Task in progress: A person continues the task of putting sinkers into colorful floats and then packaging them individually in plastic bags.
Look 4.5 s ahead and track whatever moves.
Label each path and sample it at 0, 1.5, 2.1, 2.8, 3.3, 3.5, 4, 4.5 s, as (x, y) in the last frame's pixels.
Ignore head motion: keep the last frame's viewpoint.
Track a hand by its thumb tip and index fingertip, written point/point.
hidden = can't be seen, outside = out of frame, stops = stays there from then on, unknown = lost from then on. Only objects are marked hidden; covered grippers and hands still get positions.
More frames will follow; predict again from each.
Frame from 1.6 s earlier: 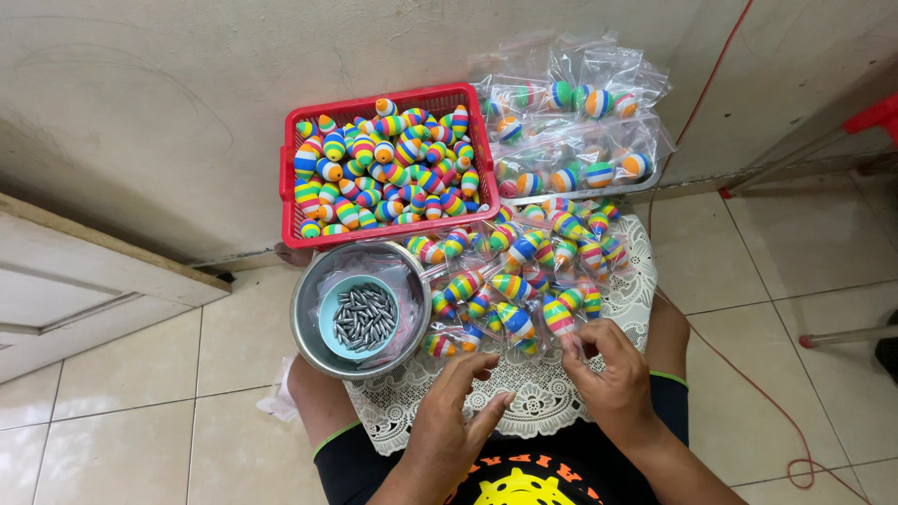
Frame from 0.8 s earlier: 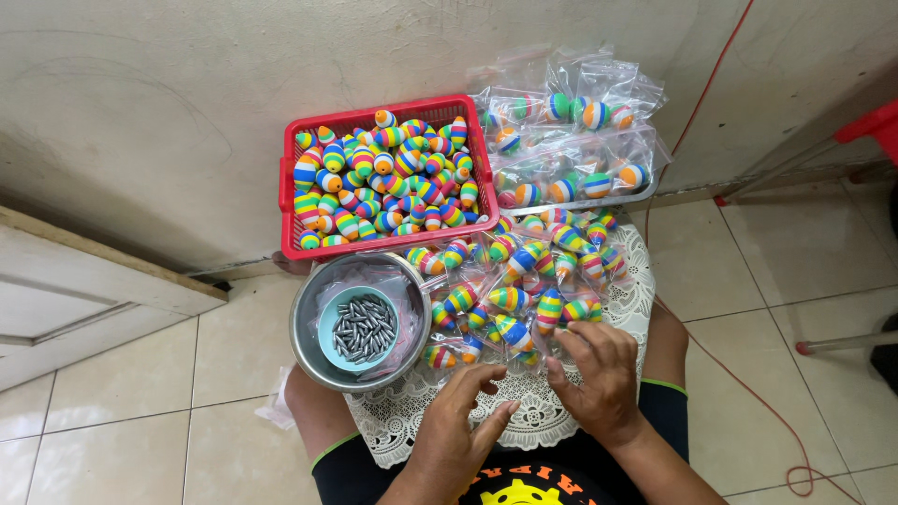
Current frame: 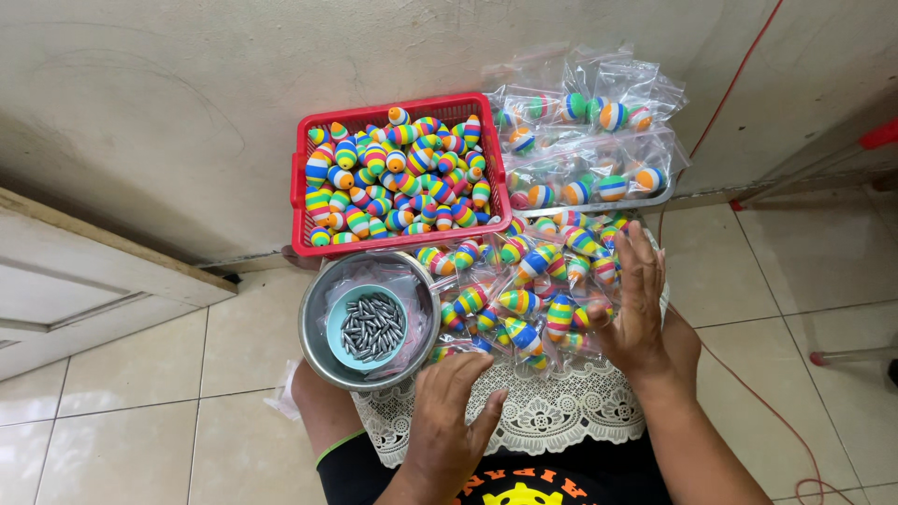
small clear zip bag: hidden hidden hidden (386, 273) (382, 261) (374, 250) (436, 291) (460, 307)
left hand: (504, 394)/(491, 359) (416, 285)/(378, 280) (397, 279)/(390, 282) (398, 277)/(390, 278) (383, 260)/(371, 265) (366, 250)/(362, 247) (440, 303)/(422, 253) (452, 314)/(450, 278)
right hand: (594, 307)/(616, 236) (608, 321)/(617, 266) (598, 321)/(607, 283) (594, 321)/(599, 289) (598, 322)/(601, 294) (602, 320)/(605, 291) (517, 320)/(512, 287) (482, 300)/(480, 309)

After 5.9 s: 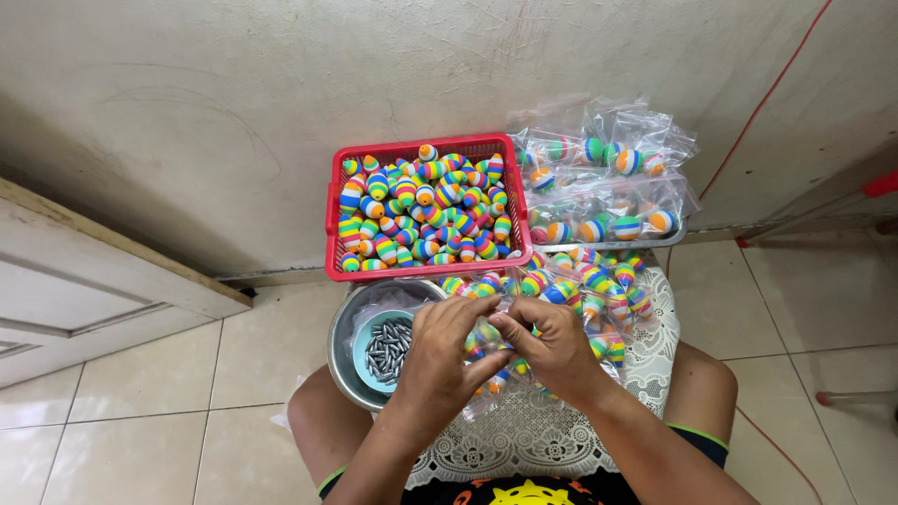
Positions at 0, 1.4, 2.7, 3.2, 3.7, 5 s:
small clear zip bag: (490, 334) (491, 349) (488, 347) (490, 346) (491, 358) (466, 350)
left hand: (514, 356)/(500, 302) (520, 370)/(511, 316) (510, 362)/(499, 324) (506, 365)/(497, 330) (511, 376)/(501, 334) (495, 371)/(474, 328)
right hand: (491, 320)/(514, 345) (516, 344)/(501, 336) (504, 374)/(497, 359) (508, 375)/(499, 364) (503, 364)/(501, 352) (472, 223)/(472, 214)

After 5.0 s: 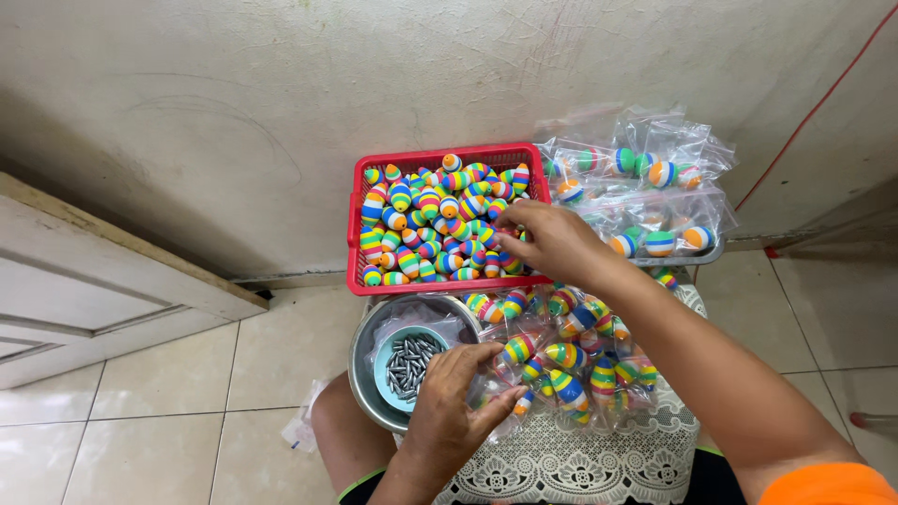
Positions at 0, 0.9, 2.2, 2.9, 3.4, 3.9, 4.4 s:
small clear zip bag: (494, 373) (456, 372) (471, 347) (492, 354) (491, 364) (524, 390) (533, 396)
striped float with wide blue band: (373, 205) (370, 213) (503, 341) (499, 368) (494, 378) (539, 419) (546, 434)
left hand: (524, 396)/(502, 350) (482, 388)/(460, 348) (494, 362)/(475, 318) (521, 362)/(494, 310) (517, 372)/(503, 345) (521, 395)/(500, 322) (542, 387)/(538, 392)
right hand: (498, 237)/(498, 227) (381, 225)/(374, 205) (517, 341)/(511, 316) (510, 361)/(515, 364) (532, 379)/(518, 380) (551, 405)/(545, 401) (559, 411)/(565, 379)

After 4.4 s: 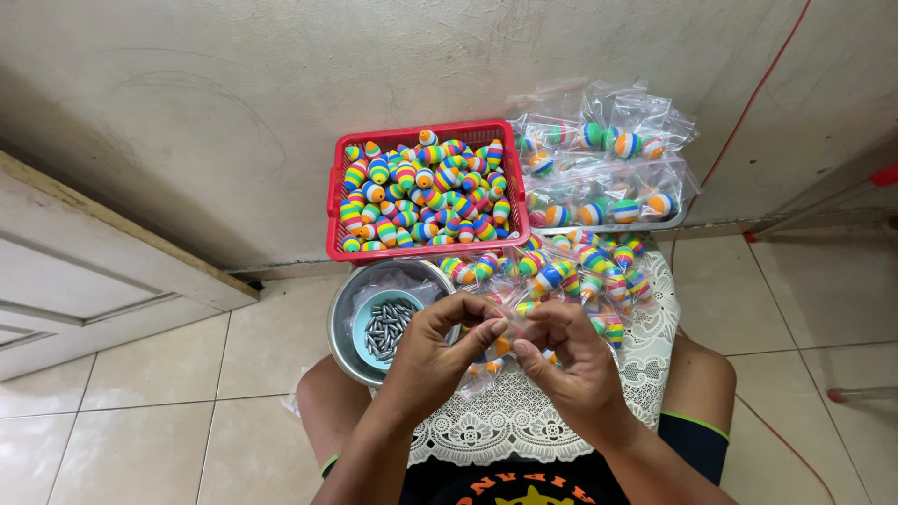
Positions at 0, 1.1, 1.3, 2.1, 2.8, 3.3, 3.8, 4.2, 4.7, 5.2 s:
small clear zip bag: (495, 334) (497, 357) (497, 358) (489, 354) (483, 346) (517, 415) (548, 350) (551, 289) (511, 278) (511, 280)
striped float with wide blue band: (491, 339) (487, 361) (484, 360) (483, 362) (476, 355) (502, 419) (544, 349) (548, 287) (508, 277) (511, 280)
left hand: (502, 324)/(499, 328) (511, 349)/(510, 351) (511, 350)/(508, 353) (493, 338)/(493, 346) (479, 329)/(478, 336) (535, 409)/(526, 405) (482, 401)/(478, 401) (511, 423)/(503, 415) (510, 417)/(501, 408) (517, 416)/(511, 408)
right hand: (520, 349)/(526, 320) (511, 355)/(508, 352) (511, 357)/(509, 357) (504, 357)/(507, 360) (508, 372)/(511, 377) (526, 419)/(531, 428) (573, 366)/(572, 354) (565, 302)/(567, 294) (511, 307)/(511, 293) (608, 320)/(613, 302)

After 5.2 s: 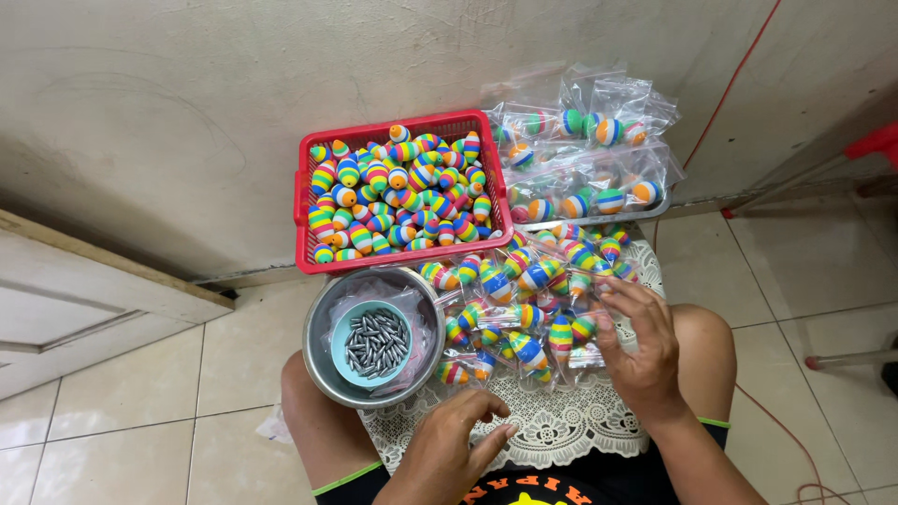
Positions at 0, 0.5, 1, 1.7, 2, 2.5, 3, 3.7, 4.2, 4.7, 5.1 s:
small clear zip bag: hidden hidden hidden hidden (407, 295) (430, 309) (489, 345) (490, 364) stops
left hand: (512, 428)/(505, 419) (530, 423)/(526, 403) (516, 422)/(513, 394) (417, 304)/(400, 297) (402, 292)/(399, 295) (421, 310)/(420, 306) (488, 343)/(490, 345) (522, 389)/(511, 341) (512, 372)/(499, 334) (516, 369)/(508, 334) (518, 363)/(501, 336)
right hand: (600, 320)/(603, 301) (636, 264)/(633, 233) (624, 270)/(612, 233) (674, 281)/(650, 256) (671, 290)/(652, 269) (649, 294)/(638, 274) (504, 349)/(497, 341) (509, 345)/(531, 381) (524, 373)/(521, 336) (508, 366)/(505, 342) (494, 390)/(493, 351)

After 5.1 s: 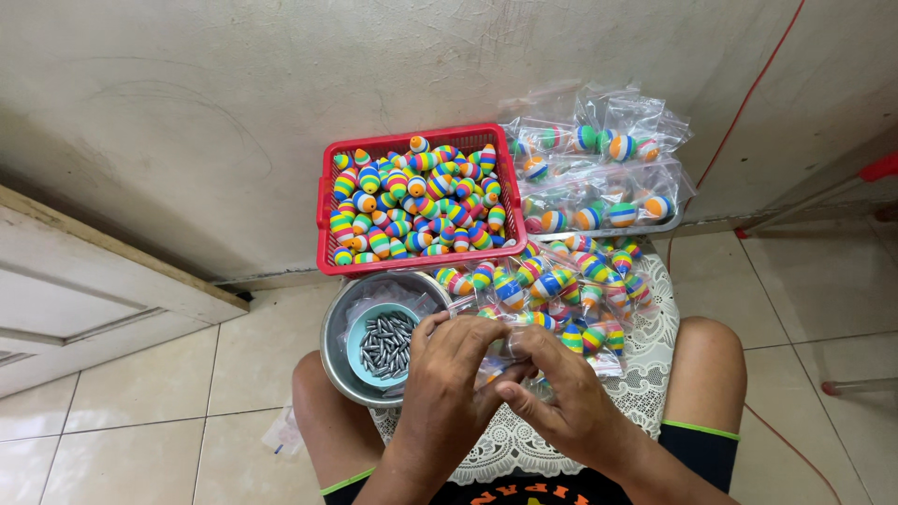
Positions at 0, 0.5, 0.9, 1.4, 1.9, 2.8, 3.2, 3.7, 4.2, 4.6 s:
small clear zip bag: (501, 359) (500, 358) (498, 350) (477, 354) (462, 366) (444, 381) (456, 375) (454, 311) (477, 320) (484, 327)
rainbow-striped float with blue tip: (341, 227) (341, 227) (341, 227) (341, 227) (341, 227) (335, 224) (347, 181) (514, 267) (513, 290) (510, 308)
left hand: (526, 363)/(511, 336) (513, 369)/(505, 335) (513, 360)/(503, 328) (492, 366)/(475, 339) (475, 370)/(462, 342) (448, 389)/(445, 360) (461, 383)/(454, 353) (478, 321)/(444, 288) (504, 327)/(475, 294) (512, 340)/(486, 294)
right hand: (502, 388)/(502, 351) (497, 388)/(501, 369) (505, 370)/(502, 363) (522, 332)/(510, 327) (482, 284)/(475, 284) (340, 240)/(341, 211) (343, 207)/(350, 183) (508, 289)/(530, 245) (517, 313)/(534, 277) (532, 311)/(529, 291)

